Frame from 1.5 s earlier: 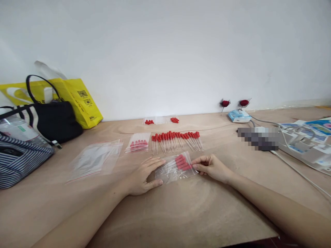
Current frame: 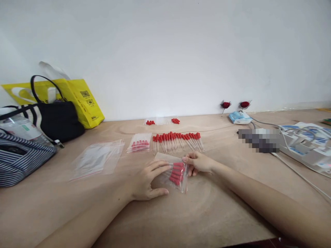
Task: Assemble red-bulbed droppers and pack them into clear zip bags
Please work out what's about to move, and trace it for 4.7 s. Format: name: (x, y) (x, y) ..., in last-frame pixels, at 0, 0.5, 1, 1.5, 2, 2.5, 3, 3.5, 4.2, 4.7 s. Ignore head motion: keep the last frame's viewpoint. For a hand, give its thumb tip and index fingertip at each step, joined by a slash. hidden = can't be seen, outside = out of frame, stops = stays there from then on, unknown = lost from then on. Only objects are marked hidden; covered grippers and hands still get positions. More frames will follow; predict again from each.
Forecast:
clear zip bag: (171, 172) (167, 173) (139, 133) (141, 140) stops
clear zip bag: hidden hidden hidden (103, 156) (101, 156) (179, 188) (173, 182) (168, 178) stops
left hand: (167, 192)/(172, 168) (158, 178)/(169, 172) (133, 136)/(132, 134) (116, 152)/(109, 141) (98, 149)/(97, 147) (169, 200)/(183, 197) (168, 184)/(167, 173) (165, 174)/(177, 172) (162, 194)/(168, 171) (163, 192)/(169, 171)
right hand: (179, 161)/(185, 165) (178, 166)/(182, 171) (186, 171)/(187, 170) (186, 171)/(186, 169) (187, 172)/(186, 170) (185, 160)/(187, 163) (183, 182)/(180, 177) (186, 163)/(183, 166) (170, 131)/(171, 133) (190, 126)/(187, 130)

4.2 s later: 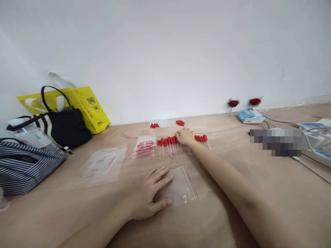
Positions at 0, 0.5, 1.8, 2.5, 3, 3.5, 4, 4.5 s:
clear zip bag: (175, 187) (176, 187) (177, 182) (179, 182) stops
red-bulbed dropper: hidden (193, 143) (183, 180) stops
red-bulbed dropper: hidden hidden hidden hidden hidden hidden (187, 140) (203, 158)
left hand: (169, 204)/(175, 177) (170, 202)/(175, 178) (174, 197)/(176, 173) (167, 198)/(170, 173) (170, 199)/(175, 174) (169, 200)/(174, 174) (169, 200)/(173, 175) (169, 198)/(170, 171)
right hand: (175, 133)/(176, 135) (196, 128)/(193, 133) (195, 175)/(195, 174) (193, 175)/(193, 174) (192, 165)/(194, 166) (175, 137)/(177, 136) (188, 128)/(189, 134) (212, 148)/(213, 151)

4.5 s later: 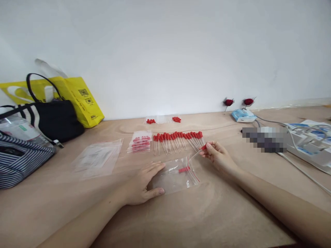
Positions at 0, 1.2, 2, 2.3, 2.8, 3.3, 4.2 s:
red-bulbed dropper: (198, 153) (175, 172) (175, 172) (175, 172) (175, 172) (175, 172) hidden
red-bulbed dropper: hidden hidden hidden (170, 142) (206, 150) (199, 154) (176, 167)
right hand: (206, 144)/(207, 147) (190, 165)/(187, 166) (168, 135)/(170, 136) (166, 133)/(169, 135) (215, 136)/(216, 140) (208, 145)/(209, 149) (187, 160)/(187, 161)

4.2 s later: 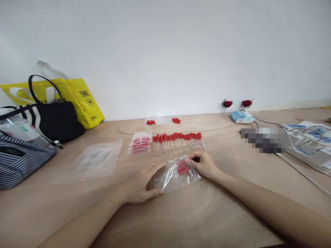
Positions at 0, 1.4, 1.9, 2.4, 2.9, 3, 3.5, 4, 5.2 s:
red-bulbed dropper: hidden (203, 141) (203, 158) (202, 163) (192, 168) (190, 171) (178, 179) stops
red-bulbed dropper: hidden hidden hidden hidden hidden hidden hidden (202, 141) (209, 160)
right hand: (187, 160)/(186, 161) (201, 131)/(200, 132) (206, 147)/(206, 145) (208, 154)/(208, 152) (200, 166)/(201, 163) (197, 171)/(197, 168) (193, 165)/(194, 167) (197, 132)/(198, 132) (216, 147)/(216, 148)

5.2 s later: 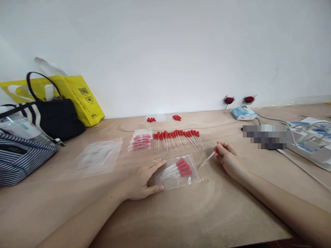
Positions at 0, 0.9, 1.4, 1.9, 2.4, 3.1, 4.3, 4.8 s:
clear zip bag: hidden (177, 170) (177, 171) (176, 172) (177, 177) (172, 178) hidden (126, 141)
red-bulbed dropper: (209, 157) (192, 170) (181, 175) hidden hidden hidden hidden hidden
right hand: (217, 144)/(217, 145) (201, 167)/(200, 164) (195, 173)/(195, 170) (196, 177)/(199, 179) (192, 158)/(192, 157) (174, 172)/(179, 173) (191, 178)/(189, 175) (191, 179)/(189, 175)

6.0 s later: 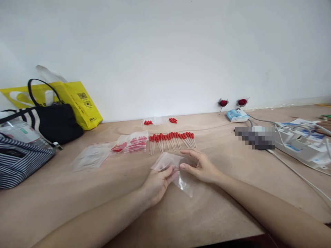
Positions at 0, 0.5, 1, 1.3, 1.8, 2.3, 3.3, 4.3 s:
clear zip bag: (173, 172) (179, 170) (179, 172) (180, 171) (181, 166) (180, 166) stops
red-bulbed dropper: (151, 145) (151, 145) (151, 145) (151, 145) (151, 145) (150, 143) (150, 158) (171, 170)
left hand: (174, 168)/(173, 165) (156, 169)/(158, 170) (163, 177)/(171, 173) (165, 184)/(177, 175) (165, 186)/(175, 178) (156, 134)/(153, 136) (144, 152)/(142, 150) (162, 171)/(166, 169)
right hand: (181, 168)/(179, 154) (187, 178)/(176, 168) (188, 179)/(177, 168) (182, 183)/(174, 162) (180, 177)/(175, 157) (180, 176)/(175, 157) (180, 177)/(174, 159) (193, 183)/(183, 155)

